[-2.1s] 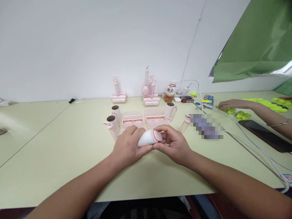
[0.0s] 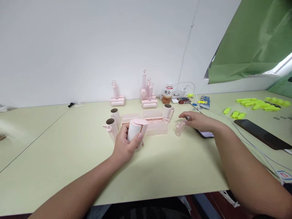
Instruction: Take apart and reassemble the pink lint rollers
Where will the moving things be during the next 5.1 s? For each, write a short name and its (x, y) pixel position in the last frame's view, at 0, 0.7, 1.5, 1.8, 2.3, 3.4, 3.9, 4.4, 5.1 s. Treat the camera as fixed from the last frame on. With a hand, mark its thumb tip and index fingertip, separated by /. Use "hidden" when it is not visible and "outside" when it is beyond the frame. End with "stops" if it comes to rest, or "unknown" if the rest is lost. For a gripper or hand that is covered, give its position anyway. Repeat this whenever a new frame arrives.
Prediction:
pink lint roller head with white roll: (137, 132) (137, 135) (138, 136) (137, 136) (136, 136) (137, 139) (139, 141) (135, 136) (133, 135)
translucent pink roller handle: (180, 128) (168, 133) (155, 137) (155, 135) (155, 135) (156, 139) (157, 140) (158, 134) (156, 132)
pink handle cap with heart loop: (182, 120) (181, 122) (179, 125) (179, 125) (179, 125) (179, 125) (179, 125) (178, 125) (171, 130)
right hand: (185, 124)/(179, 120) (163, 136)/(169, 138) (157, 143)/(148, 134) (157, 141)/(150, 132) (157, 141)/(152, 133) (156, 142)/(150, 137) (154, 144)/(151, 140) (176, 123)/(179, 122) (171, 128)/(174, 129)

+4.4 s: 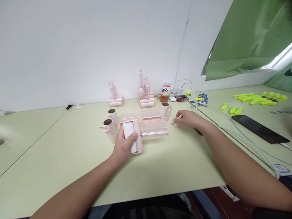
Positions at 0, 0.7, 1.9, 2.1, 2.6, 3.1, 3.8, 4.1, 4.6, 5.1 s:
pink lint roller head with white roll: (133, 136) (131, 135) (133, 137) (134, 138) (117, 148) (145, 128) (153, 131) (153, 131) (150, 132) (153, 128)
translucent pink roller handle: (155, 133) (153, 131) (153, 134) (154, 132) (138, 142) (137, 143) (144, 143) (144, 143) (143, 143) (144, 145)
pink handle cap with heart loop: (175, 123) (168, 128) (168, 131) (170, 130) (152, 142) hidden hidden hidden hidden (134, 164)
translucent pink roller cover: (154, 127) (154, 127) hidden hidden hidden hidden (158, 118) (158, 119) (154, 126) (153, 120)
left hand: (136, 132)/(133, 128) (135, 131)/(133, 126) (137, 134)/(133, 126) (126, 128)/(136, 126) (144, 148)/(146, 139) (144, 147)/(136, 150) (149, 148)/(143, 147) (149, 147)/(143, 147) (148, 146)/(142, 147) (145, 138)/(143, 135)
right hand: (173, 121)/(177, 120) (168, 127)/(171, 127) (166, 121)/(171, 130) (172, 121)/(170, 126) (153, 129)/(153, 131) unknown

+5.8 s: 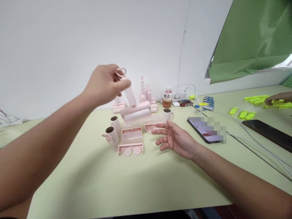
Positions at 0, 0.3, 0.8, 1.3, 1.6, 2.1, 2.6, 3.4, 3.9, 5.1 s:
pink lint roller head with white roll: (136, 110) (125, 104) (132, 109) (133, 104) (132, 101) stops
translucent pink roller handle: (130, 95) (122, 95) (130, 102) (132, 98) (131, 95) stops
pink handle cap with heart loop: (122, 74) (118, 81) hidden hidden hidden (129, 87) stops
translucent pink roller cover: (137, 117) (126, 108) (133, 113) (133, 107) (132, 104) stops
pink lint roller with heart loop: (117, 108) (117, 108) (117, 108) (117, 108) (117, 108) (118, 106) (114, 109) (118, 110) (121, 102) (131, 101)
pink lint roller with heart loop: (119, 105) (119, 105) (119, 105) (119, 105) (119, 105) (119, 102) (115, 106) (126, 105) (130, 101) (138, 102)
pink lint roller with heart loop: (143, 96) (143, 96) (143, 96) (143, 96) (143, 96) (143, 96) (143, 96) (143, 96) (143, 96) (153, 94)
left hand: (127, 84)/(123, 85) (122, 89)/(120, 86) (129, 99)/(128, 95) (131, 95)/(130, 93) (130, 94)/(128, 91) (119, 93)/(115, 92) (114, 94)/(110, 94) (123, 94)/(119, 95) (125, 87)/(120, 89) (142, 82)/(141, 83)
right hand: (165, 121)/(156, 126) (159, 129)/(154, 129) (156, 134)/(153, 133) (154, 135)/(152, 134) (154, 139)/(152, 137) (153, 141)/(151, 138) (153, 142)/(151, 141) (152, 144)/(151, 144) (155, 125)/(154, 127) (151, 85)/(155, 85)

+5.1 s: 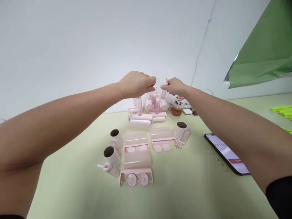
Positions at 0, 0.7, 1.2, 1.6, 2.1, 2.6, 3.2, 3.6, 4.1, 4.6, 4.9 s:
pink lint roller with heart loop: (140, 118) (146, 109) (158, 81) (157, 88) (157, 95) (157, 96) (156, 93) (156, 93) (157, 93) stops
pink lint roller with heart loop: (146, 114) (152, 104) (153, 100) (151, 99) (150, 101) stops
left hand: (152, 88)/(150, 88) (159, 68)/(157, 70) (186, 18)/(184, 23) (166, 56)/(174, 47) (157, 73)/(156, 67) (153, 75)/(154, 65) (156, 93)/(152, 89) (155, 92)/(152, 93) (156, 92)/(152, 93) (158, 94)/(152, 94) (157, 96)/(155, 93)
right hand: (159, 90)/(165, 89) (166, 86)/(164, 81) (155, 75)/(159, 75) (153, 83)/(158, 82) (153, 90)/(159, 88) (154, 82)/(162, 82) (157, 79)/(159, 75) (165, 114)/(173, 114) (158, 120)/(168, 121) (159, 116)/(167, 118) (161, 108)/(162, 100)

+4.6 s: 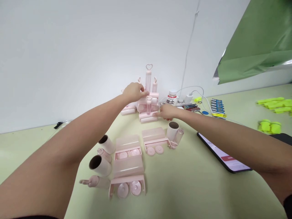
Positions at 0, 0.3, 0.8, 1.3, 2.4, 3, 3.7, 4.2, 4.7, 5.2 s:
pink lint roller with heart loop: (148, 95) (149, 95) (148, 93) (148, 92) (148, 94) (148, 94) (160, 81) (176, 100) (167, 112) (165, 113)
left hand: (148, 94)/(144, 94) (148, 96)/(146, 93) (147, 93)/(144, 93) (146, 93)/(144, 91) (144, 108)/(138, 101) (144, 101)/(139, 96) (153, 91)/(146, 84) (157, 101)/(151, 96) (148, 98)/(144, 102) (138, 99)/(137, 103)
right hand: (152, 116)/(160, 117) (153, 108)/(155, 99) (154, 105)/(154, 93) (154, 103)/(154, 93) (151, 102)/(155, 95) (149, 100)/(154, 93) (162, 81)/(163, 72) (170, 89)/(178, 93) (163, 103)/(169, 107) (159, 100)/(165, 103)

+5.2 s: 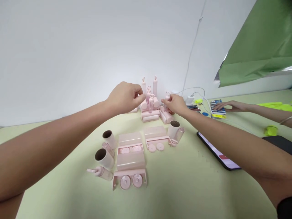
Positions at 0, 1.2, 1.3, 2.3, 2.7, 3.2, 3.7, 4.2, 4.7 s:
pink lint roller with heart loop: (166, 113) (167, 121) stops
white lint roll with cardboard core: (104, 159) (107, 158) (106, 158) (180, 169) (167, 192) (163, 185) (159, 193) (158, 184) (159, 184)
round pink end cap: (137, 180) (137, 180) (137, 180) hidden hidden (141, 181) (140, 176) (146, 178) (150, 177)
left hand: (143, 97)/(141, 101) (101, 163)/(104, 158) (100, 163)/(102, 161) (154, 213)/(144, 191) (142, 197)/(140, 192) (143, 184)/(142, 170) (139, 171)/(143, 166) (146, 184)/(145, 173) (152, 193)/(149, 172)
right hand: (162, 100)/(167, 102) (158, 178)/(160, 182) (159, 176)/(161, 180) (173, 182)/(169, 166) (160, 210)/(158, 189) (156, 202)/(154, 185) outside/(151, 194) (153, 206)/(154, 190) (153, 202)/(153, 186)

